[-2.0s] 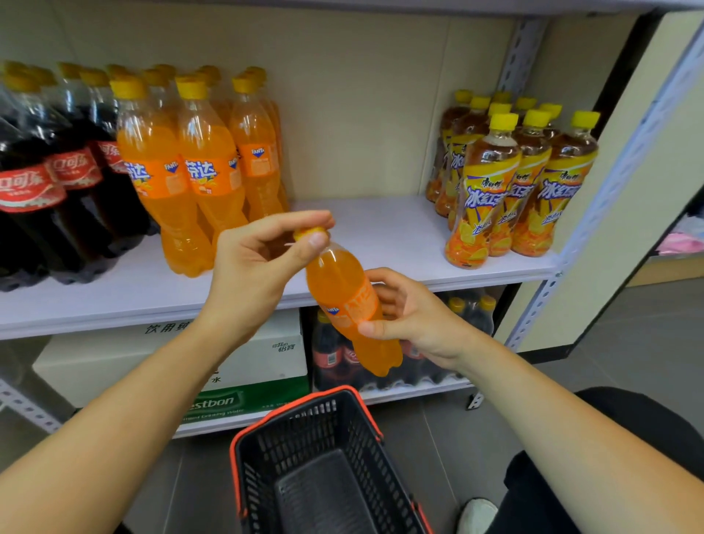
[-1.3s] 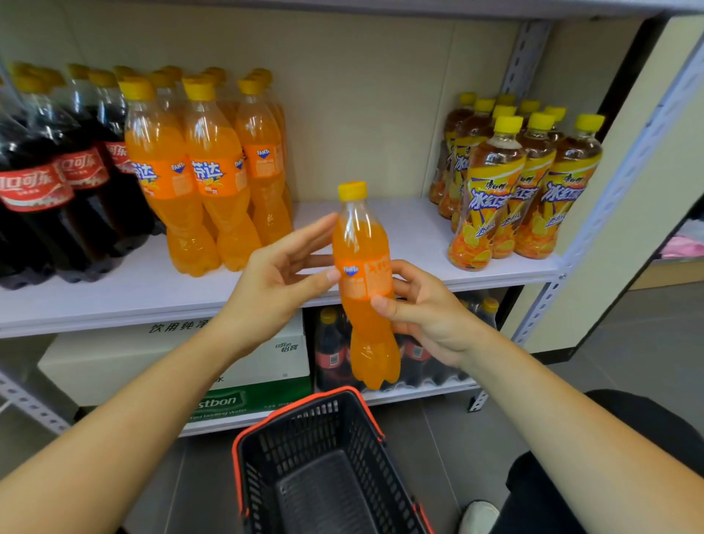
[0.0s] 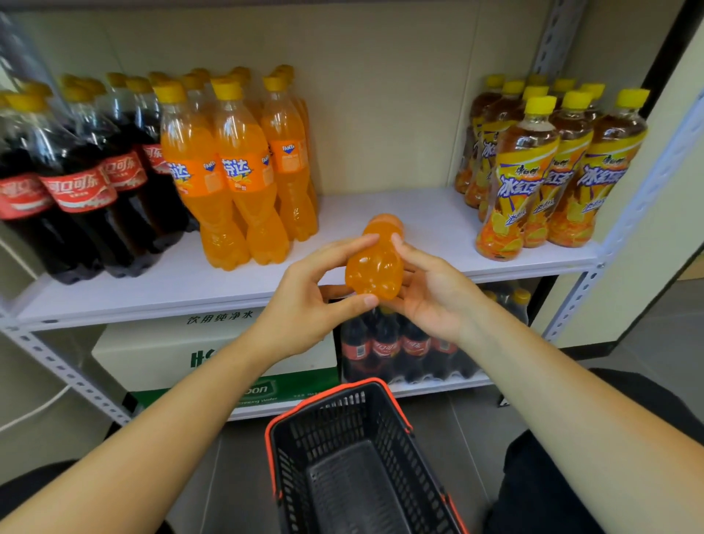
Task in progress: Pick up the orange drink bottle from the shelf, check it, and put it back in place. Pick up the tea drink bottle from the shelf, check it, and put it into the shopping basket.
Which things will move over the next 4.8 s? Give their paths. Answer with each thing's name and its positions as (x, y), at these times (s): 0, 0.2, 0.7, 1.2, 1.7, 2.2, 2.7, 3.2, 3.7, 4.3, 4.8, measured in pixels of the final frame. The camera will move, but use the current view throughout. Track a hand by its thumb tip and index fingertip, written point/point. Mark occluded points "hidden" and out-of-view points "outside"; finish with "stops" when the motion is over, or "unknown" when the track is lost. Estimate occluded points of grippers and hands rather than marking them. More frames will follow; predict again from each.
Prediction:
orange soda bottle: (376, 259) (361, 238) (330, 175) (289, 174) (281, 174) (284, 174) (282, 175) (283, 173) (289, 176) stops
orange soda bottle: (200, 179) (200, 179) (200, 179) (193, 178) (183, 175) (185, 181) stops
iced tea bottle with yellow cap: (518, 181) (518, 181) (518, 181) (518, 181) (518, 181) (518, 181) (518, 181) (518, 181) (520, 175) (499, 189) (416, 282)
left hand: (373, 292)/(374, 235) (343, 281)/(351, 239) (261, 246)/(223, 217) (272, 227)/(174, 182) (260, 228)/(163, 183) (228, 232)/(182, 202) (213, 244)/(206, 214) (215, 245)/(172, 218) (333, 295)/(328, 274) (341, 308)/(341, 282) (414, 270)/(398, 234)
right hand: (390, 239)/(368, 248) (368, 237)/(353, 237) (323, 232)/(342, 186) (297, 226)/(308, 180) (290, 230)/(289, 210) (287, 236)/(298, 211) (288, 235)/(294, 217) (284, 237)/(305, 206) (474, 223)/(517, 216) (476, 220)/(505, 205) (399, 321)/(415, 290)

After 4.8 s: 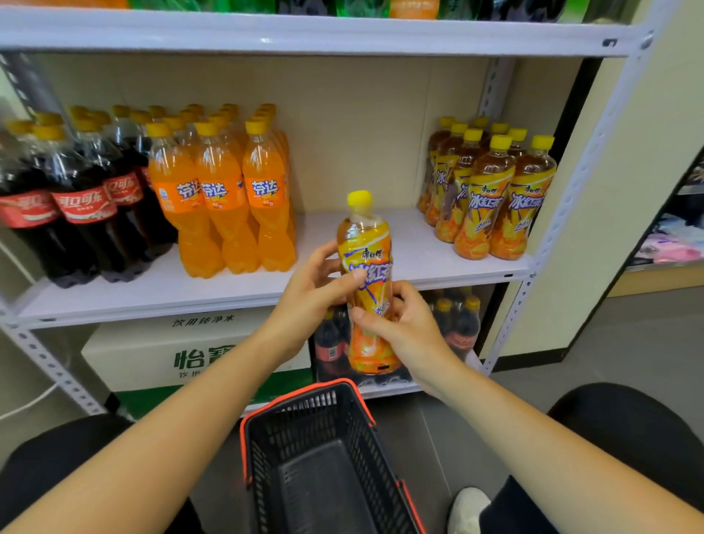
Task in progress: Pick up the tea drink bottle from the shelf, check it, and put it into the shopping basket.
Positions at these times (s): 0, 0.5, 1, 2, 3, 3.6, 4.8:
iced tea bottle with yellow cap: (368, 283) (353, 320) (350, 324) (346, 326) (347, 326) (345, 326) (344, 360)
left hand: (363, 271)/(355, 244) (329, 280)/(345, 279) (325, 289)/(332, 274) (339, 319)/(329, 272) (341, 318)/(327, 272) (351, 326)/(333, 272) (345, 348)/(330, 301)
right hand: (352, 312)/(369, 290) (352, 341)/(350, 324) (356, 347)/(342, 339) (362, 313)/(362, 294) (370, 320)/(364, 290) (359, 310)/(368, 290) (368, 323)/(368, 315)

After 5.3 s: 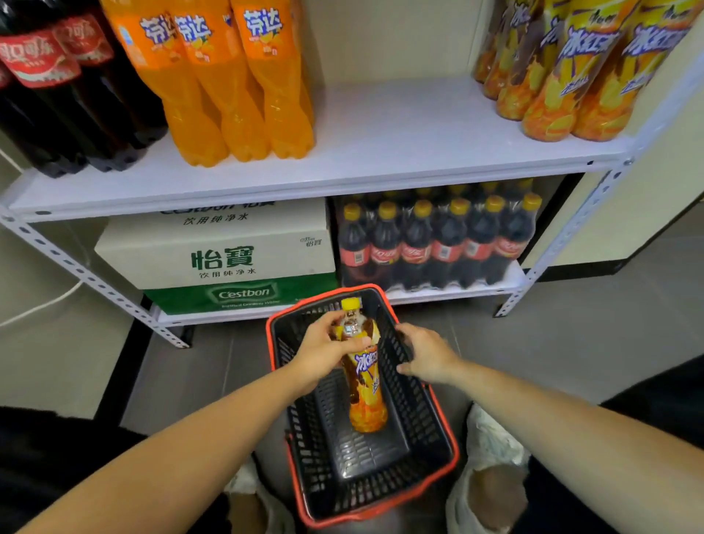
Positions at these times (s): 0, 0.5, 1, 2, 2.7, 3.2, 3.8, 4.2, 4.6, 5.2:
iced tea bottle with yellow cap: (361, 366) (367, 384) (361, 389) (337, 342) stops
iced tea bottle with yellow cap: (576, 55) (576, 55) (576, 55) (593, 22) (546, 45) (400, 95) (361, 117) (364, 103) (368, 87) (362, 84)
left hand: (370, 343)/(352, 317) (368, 367)/(354, 351) (353, 373)/(352, 359) (419, 173)/(415, 164) (418, 143)/(421, 123) (375, 36)/(382, 33) (332, 63)/(342, 71) (340, 66)/(330, 57) (347, 79)/(309, 32) (347, 74)/(304, 22)
right hand: (396, 369)/(393, 332) (410, 367)/(400, 322) (405, 371)/(397, 323) (526, 100)/(595, 75) (514, 92)/(563, 72) (402, 134)/(419, 105) (379, 169)/(401, 153) (416, 150)/(422, 130) (432, 125)/(408, 138) (425, 115)/(397, 126)

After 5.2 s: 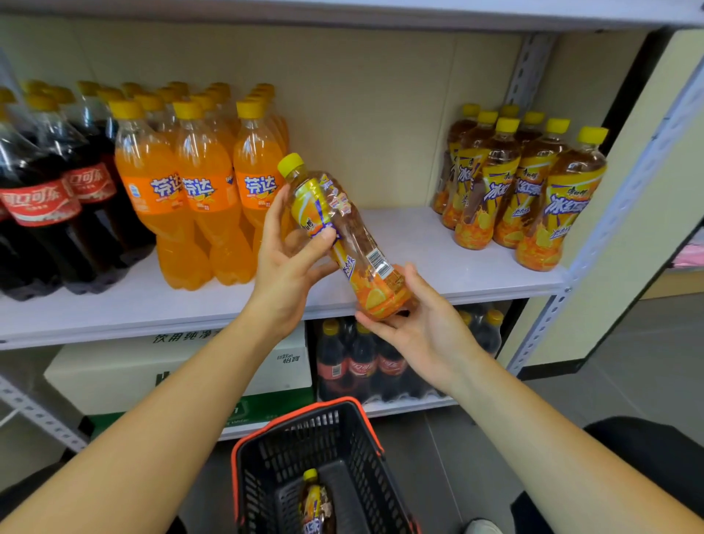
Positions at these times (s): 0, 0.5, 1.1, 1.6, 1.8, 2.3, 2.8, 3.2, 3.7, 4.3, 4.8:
iced tea bottle with yellow cap: (345, 239) (347, 239) (346, 239) (343, 234) (341, 230) (346, 239) (375, 283) (383, 323) (387, 340) (384, 335) (375, 332)
left hand: (333, 232)/(296, 189) (333, 237)/(302, 200) (334, 242)/(316, 210) (335, 235)/(318, 206) (333, 229)/(306, 187) (344, 237)/(333, 210) (385, 289)/(365, 236) (380, 290)/(381, 260) (376, 337)/(371, 321) (357, 293)/(375, 278) (357, 281)/(350, 251)
right hand: (400, 267)/(375, 268) (393, 273)/(368, 274) (384, 286)/(372, 276) (385, 285)/(377, 265) (384, 286)/(376, 275) (385, 295)/(376, 285) (364, 319)/(381, 262) (372, 348)/(384, 287) (387, 374)/(378, 309) (380, 362)/(381, 290) (368, 354)/(374, 293)

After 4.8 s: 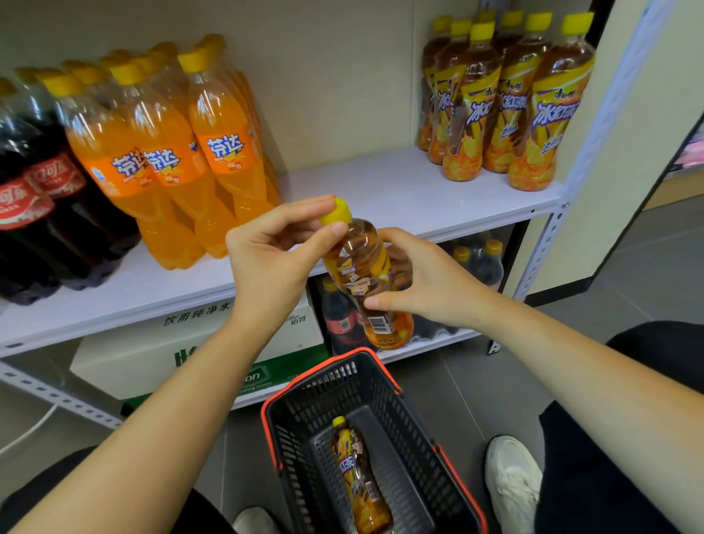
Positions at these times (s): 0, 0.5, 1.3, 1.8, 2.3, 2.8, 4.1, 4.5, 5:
iced tea bottle with yellow cap: (366, 275) (363, 252) (362, 214) (354, 225) (341, 229) (349, 225) (297, 130) (274, 120) (274, 112)
left hand: (338, 226)/(325, 196) (345, 236)/(336, 181) (343, 235)/(349, 198) (345, 236)/(349, 203) (362, 250)/(345, 220) (339, 234)/(341, 203) (265, 230)/(241, 206) stops
right hand: (364, 298)/(362, 239) (366, 256)/(363, 228) (378, 214)/(364, 214) (376, 211)/(360, 225) (365, 224)/(352, 234) (379, 209)/(356, 221) (310, 186)/(326, 153) (285, 168)/(300, 143) (296, 185)/(311, 153)

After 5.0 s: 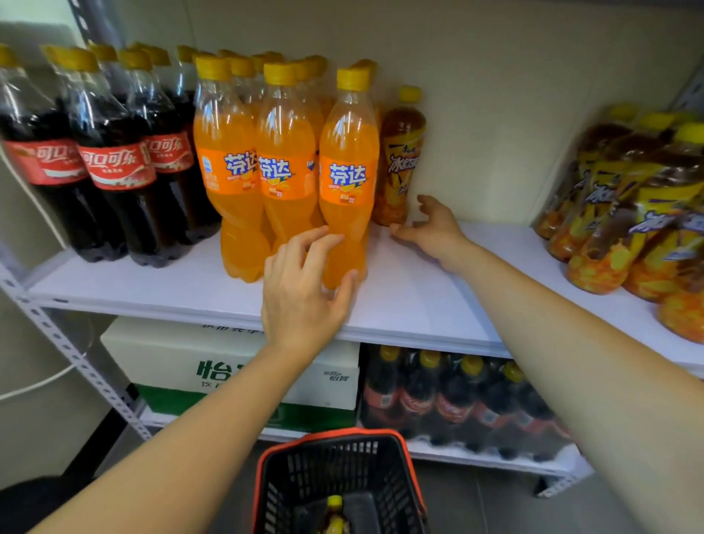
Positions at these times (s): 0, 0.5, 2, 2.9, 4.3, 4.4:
iced tea bottle with yellow cap: (638, 211) (642, 211) (438, 322) (432, 295) (441, 320) (444, 328)
left hand: (350, 272)/(335, 240) (345, 288)/(343, 245) (438, 282)/(416, 231) (433, 268)/(411, 213) (428, 273)/(428, 239) (432, 280)/(436, 240)
right hand: (388, 229)/(415, 200) (579, 251)/(655, 253) (478, 406)/(437, 361) (466, 386)/(460, 343) (473, 368)/(468, 346) (463, 377)/(462, 336)

